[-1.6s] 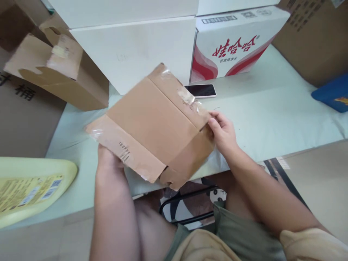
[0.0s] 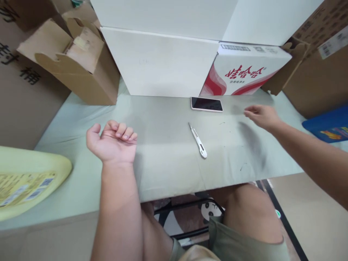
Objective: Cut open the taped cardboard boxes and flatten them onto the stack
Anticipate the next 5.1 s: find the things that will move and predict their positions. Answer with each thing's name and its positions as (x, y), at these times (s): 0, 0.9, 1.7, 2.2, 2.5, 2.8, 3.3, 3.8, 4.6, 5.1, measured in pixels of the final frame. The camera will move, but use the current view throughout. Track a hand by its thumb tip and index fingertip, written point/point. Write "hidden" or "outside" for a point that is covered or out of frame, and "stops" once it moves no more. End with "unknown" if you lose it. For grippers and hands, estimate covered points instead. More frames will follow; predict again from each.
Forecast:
small brown cardboard box with notched flaps: (77, 67) (77, 67) (73, 68) (109, 118) (150, 143) (160, 133) (168, 146) (168, 147) (147, 141) (186, 132)
left hand: (99, 118)/(110, 132) (88, 125)/(102, 139) (53, 128)/(79, 142) (49, 147)/(47, 141) (88, 124)/(95, 113) (111, 119)/(116, 118) (140, 120)/(128, 109) (143, 123)/(146, 117) unknown
right hand: (243, 114)/(243, 113) (203, 112)/(201, 97) (80, 93)/(72, 88) (150, 136)/(143, 142) (206, 163)/(199, 168) (201, 158)/(195, 146) (200, 173)/(207, 160) (197, 174)/(191, 159) (201, 170)/(190, 146) (219, 152)/(202, 137)

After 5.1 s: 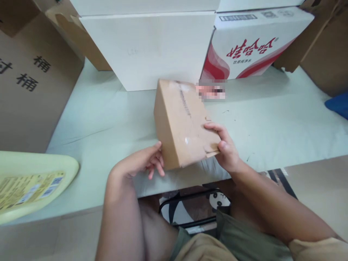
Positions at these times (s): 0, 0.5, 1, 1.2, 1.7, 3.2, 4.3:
small brown cardboard box with notched flaps: (182, 125) (169, 147) (171, 146) (171, 146) (174, 145) (191, 152) (189, 151)
white utility knife: (194, 123) (194, 123) (194, 123) (194, 123) (194, 123) (206, 137) (206, 146)
left hand: (168, 146)/(166, 162) (146, 129)/(134, 114) (141, 128)/(142, 111) (142, 127)/(146, 113) (141, 126)/(149, 117) (166, 133)/(172, 125) (166, 132)/(173, 125)
right hand: (219, 144)/(200, 129) (202, 158)/(188, 147) (203, 158)/(188, 145) (203, 159)/(188, 145) (203, 132)/(205, 124) (204, 144)/(197, 141) (205, 150)/(199, 150)

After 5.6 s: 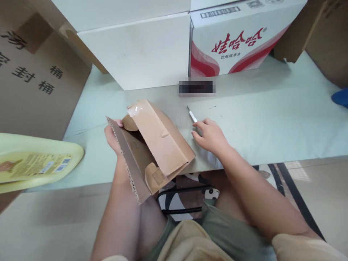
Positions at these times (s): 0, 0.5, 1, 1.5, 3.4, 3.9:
small brown cardboard box with notched flaps: hidden (178, 141) (180, 148) (175, 135) (164, 152) (165, 113)
right hand: (193, 132)/(193, 126) (205, 139)/(200, 134) (206, 137)/(204, 124) (226, 144)/(206, 127) (215, 127)/(212, 127) (207, 131)/(206, 131)

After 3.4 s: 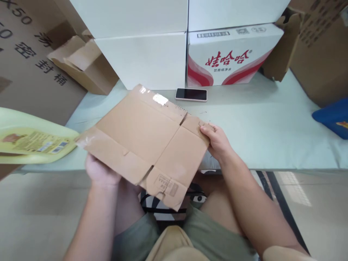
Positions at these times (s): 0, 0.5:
small brown cardboard box with notched flaps: (150, 144) (157, 111)
left hand: (97, 138)/(110, 131) (130, 120)/(128, 113)
right hand: (197, 127)/(198, 128) (190, 130)/(193, 132)

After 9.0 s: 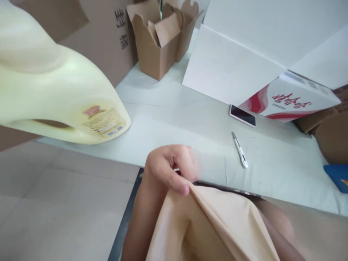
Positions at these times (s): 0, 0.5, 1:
left hand: (182, 206)/(167, 176) (70, 192)/(105, 182) (86, 197)/(126, 182)

